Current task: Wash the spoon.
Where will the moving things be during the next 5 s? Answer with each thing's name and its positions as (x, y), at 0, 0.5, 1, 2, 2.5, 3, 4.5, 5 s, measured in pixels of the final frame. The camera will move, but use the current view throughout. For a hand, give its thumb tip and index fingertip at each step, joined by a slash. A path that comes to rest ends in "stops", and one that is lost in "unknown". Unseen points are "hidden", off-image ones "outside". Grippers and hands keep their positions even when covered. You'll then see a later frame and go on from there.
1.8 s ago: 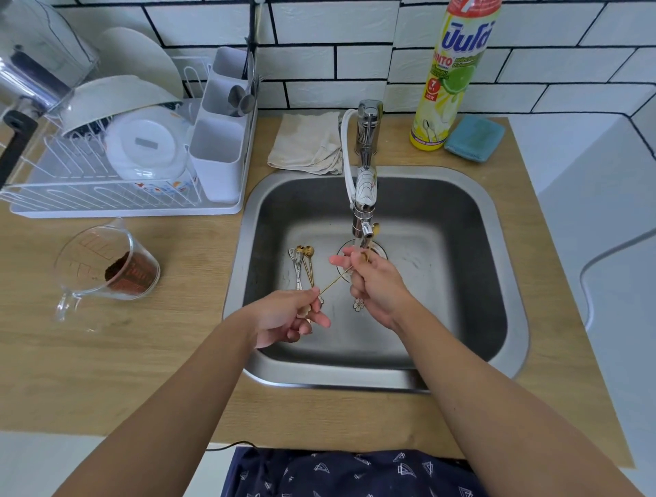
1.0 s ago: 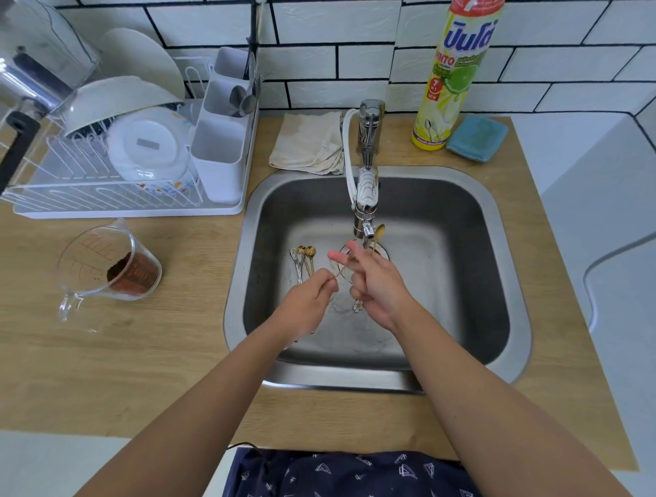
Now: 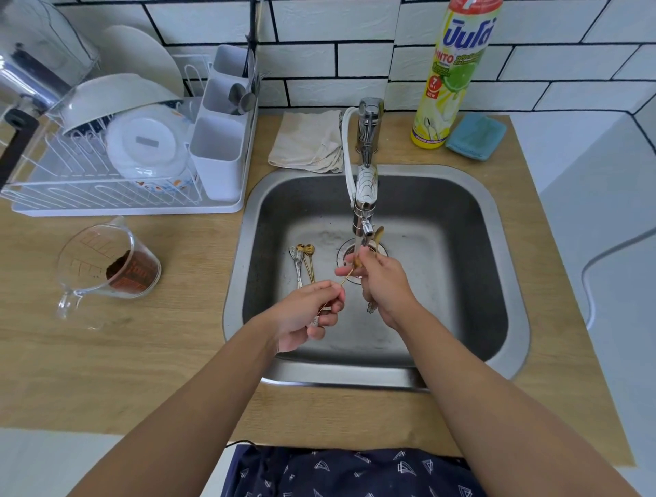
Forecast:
gold flower-handled spoon: (374, 271) (390, 265) (389, 266) (400, 270) (402, 268) (399, 269) (398, 262) (404, 262)
gold flower-handled spoon: (344, 280) (357, 270) (367, 256) (389, 253) (389, 251) stops
left hand: (340, 290)/(343, 300) (338, 277)/(348, 285) (349, 270)/(357, 271) (357, 250)/(368, 264) (357, 253)/(367, 273) (355, 259)/(369, 258) (351, 263)/(360, 273) (361, 266)/(369, 261)
right hand: (363, 247)/(347, 259) (370, 245)/(363, 253) (373, 245)/(364, 251) (385, 245)/(382, 255) (385, 240)/(382, 252) (380, 246)/(375, 246) (377, 239)/(376, 249) (384, 239)/(383, 246)

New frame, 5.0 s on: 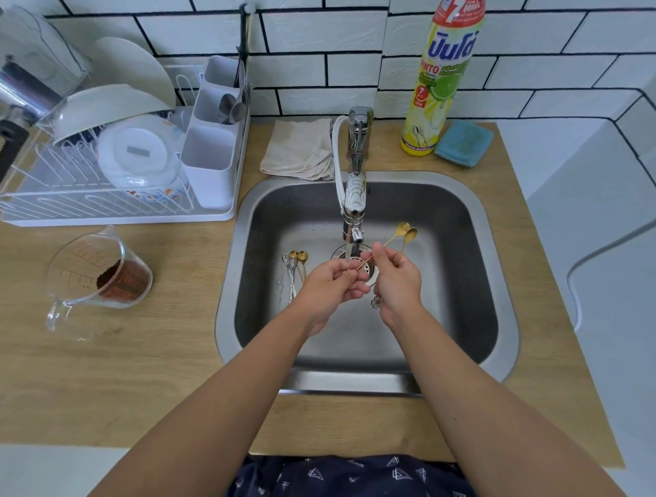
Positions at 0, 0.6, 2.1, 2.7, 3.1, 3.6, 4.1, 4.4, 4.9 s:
gold flower-handled spoon: (395, 267) (395, 263) (372, 275) (369, 276) (366, 282) (370, 277) (366, 275) (375, 271) (370, 275)
gold flower-handled spoon: (376, 253) (391, 260) hidden hidden hidden hidden hidden hidden hidden
gold flower-handled spoon: (299, 274) (299, 274) (342, 297) (339, 293) (335, 296) (331, 290) (329, 286) (334, 288) (339, 278)
left hand: (353, 272)/(360, 267) (353, 291)/(334, 295) (340, 310)/(340, 316) (335, 306)/(337, 317) (329, 307)/(329, 321) (322, 306)/(318, 310) (329, 296)/(313, 305) (328, 290)/(336, 301) (335, 276)/(341, 286)
right hand: (375, 245)/(374, 252) (389, 246)/(371, 257) (346, 264)/(349, 267) (347, 269)/(342, 266) (343, 270)/(338, 269) (349, 260)/(342, 267) (346, 257)/(338, 260) (350, 255)/(348, 264) (348, 259)/(341, 269)

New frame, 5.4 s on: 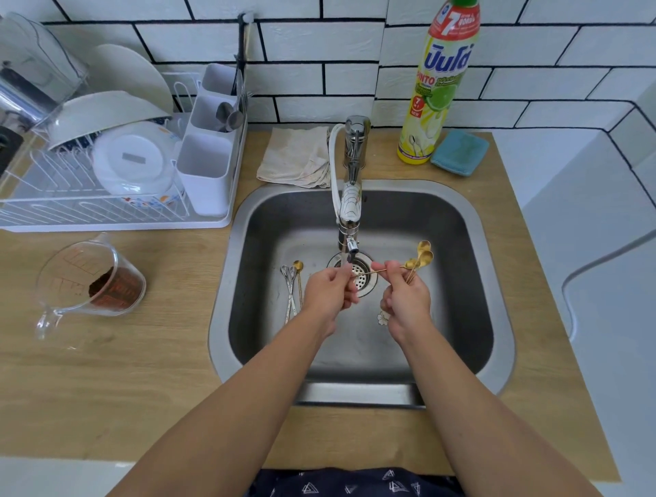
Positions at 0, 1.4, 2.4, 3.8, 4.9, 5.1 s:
gold flower-handled spoon: (405, 283) (398, 272) (364, 294) (354, 296) (359, 284) (367, 282)
gold flower-handled spoon: (376, 272) (368, 266) (341, 290) (329, 287) (320, 302) (319, 300)
left hand: (349, 266)/(356, 278) (353, 284)/(363, 289) (336, 285)/(326, 297) (319, 291)/(325, 302) (309, 315)/(296, 324) (309, 304)/(301, 323)
right hand: (390, 264)/(383, 270) (376, 252)/(370, 259) (334, 282)/(332, 281) (324, 281)/(327, 282) (344, 263)/(333, 265) (343, 261)/(342, 275)

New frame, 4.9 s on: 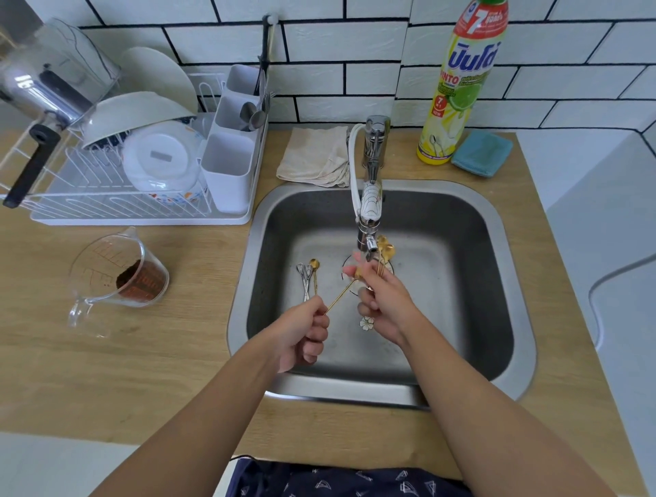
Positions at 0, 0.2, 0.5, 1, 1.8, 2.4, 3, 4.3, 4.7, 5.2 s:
gold flower-handled spoon: (376, 284) (384, 281) (381, 281) (387, 281) (403, 277) (403, 276) (401, 276) (397, 277) (392, 274) (402, 275)
gold flower-handled spoon: (336, 300) (336, 299) (335, 295) (342, 288) (387, 263) (389, 261) (388, 266) (382, 260) (386, 271) (400, 269)
slim silver spoon: (306, 291) (306, 291) (306, 291) (306, 291) (306, 291) (306, 291) (306, 291) (306, 291) (306, 291) (304, 304)
left hand: (326, 313)/(313, 321) (326, 302)/(318, 321) (329, 296)/(320, 318) (328, 292)/(334, 308) (367, 267)/(373, 277) (358, 260)/(366, 280) (358, 264)/(372, 280) (361, 273)/(369, 281) (372, 284)/(367, 291) (301, 299)/(297, 292)
right hand: (361, 263)/(350, 264) (360, 261)/(359, 274) (358, 266)/(351, 269) (367, 259)/(360, 272) (385, 257)/(377, 266) (381, 253)/(376, 264) (379, 256)/(371, 264) (375, 257)/(371, 263) (384, 254)/(368, 273) (399, 258)/(388, 268)

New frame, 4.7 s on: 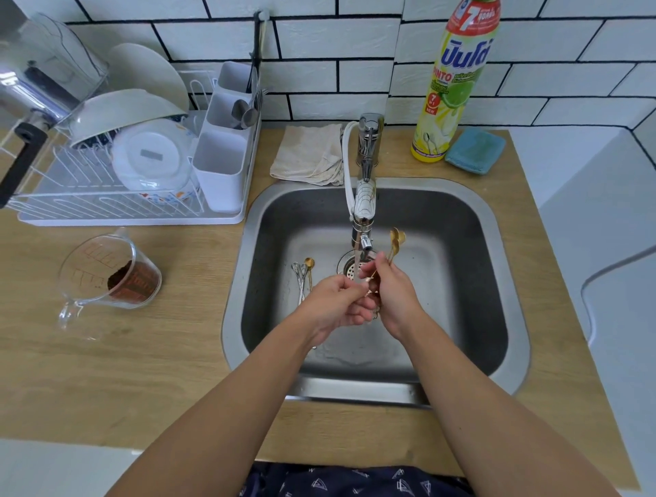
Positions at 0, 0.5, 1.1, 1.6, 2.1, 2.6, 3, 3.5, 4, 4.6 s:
gold flower-handled spoon: (386, 273) (397, 273) (391, 284) (375, 282) (374, 282) (378, 281) (373, 284) (375, 284) (376, 285) (420, 268)
gold flower-handled spoon: (381, 270) (395, 268) hidden hidden hidden hidden hidden hidden hidden hidden
slim silver spoon: (300, 293) (299, 304) (333, 297) (334, 298) (333, 301) (330, 307) (332, 300) (331, 302) (323, 313) (379, 269)
left hand: (367, 283)/(362, 290) (296, 298)/(292, 292) (333, 295)/(336, 300) (334, 295)/(340, 305) (332, 298)/(338, 309) (346, 290)/(339, 309) (343, 286)/(336, 313) (341, 288)/(332, 313) (341, 289)/(337, 309) (357, 279)/(360, 296)
right hand: (378, 252)/(363, 271) (394, 256)/(383, 266) (364, 270)/(369, 270) (358, 264)/(348, 269) (355, 266)/(350, 266) (357, 256)/(354, 271) (354, 265)/(347, 271) (358, 263)/(347, 268) (350, 264)/(349, 275) (405, 246)/(392, 253)

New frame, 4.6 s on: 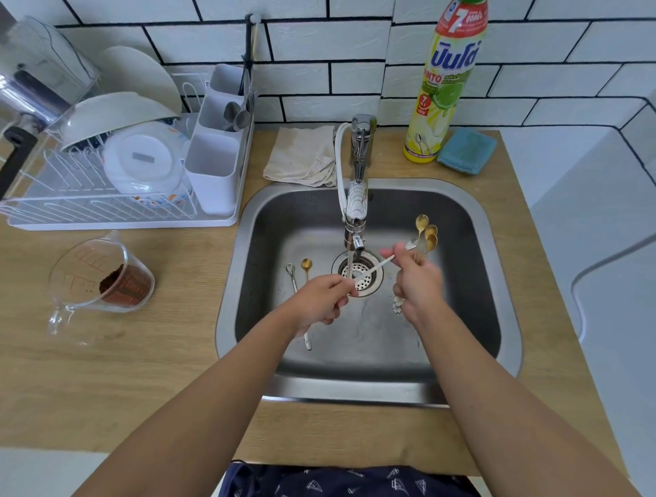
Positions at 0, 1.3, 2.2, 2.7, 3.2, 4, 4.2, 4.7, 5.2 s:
gold flower-handled spoon: (413, 267) (386, 282) (387, 273) (371, 285) (406, 272) (403, 273) (410, 269) (379, 274) (365, 287)
slim silver spoon: (372, 270) (360, 274) (348, 278) (332, 291) (369, 266) (374, 262) (377, 264) (337, 279) (320, 300)
left hand: (352, 280)/(354, 296) (354, 272)/(353, 292) (341, 280)/(349, 299) (339, 277)/(344, 298) (350, 270)/(362, 282) (364, 262)/(364, 277) (352, 282)/(360, 285) (330, 283)/(335, 298) (311, 298)/(305, 316)
right hand: (398, 246)/(385, 253) (358, 268)/(360, 266) (359, 252)/(359, 265) (344, 270)/(339, 271) (387, 248)/(384, 256) (382, 250)/(378, 257) (389, 248)/(387, 253) (347, 263)/(356, 264) (345, 270)/(341, 277)

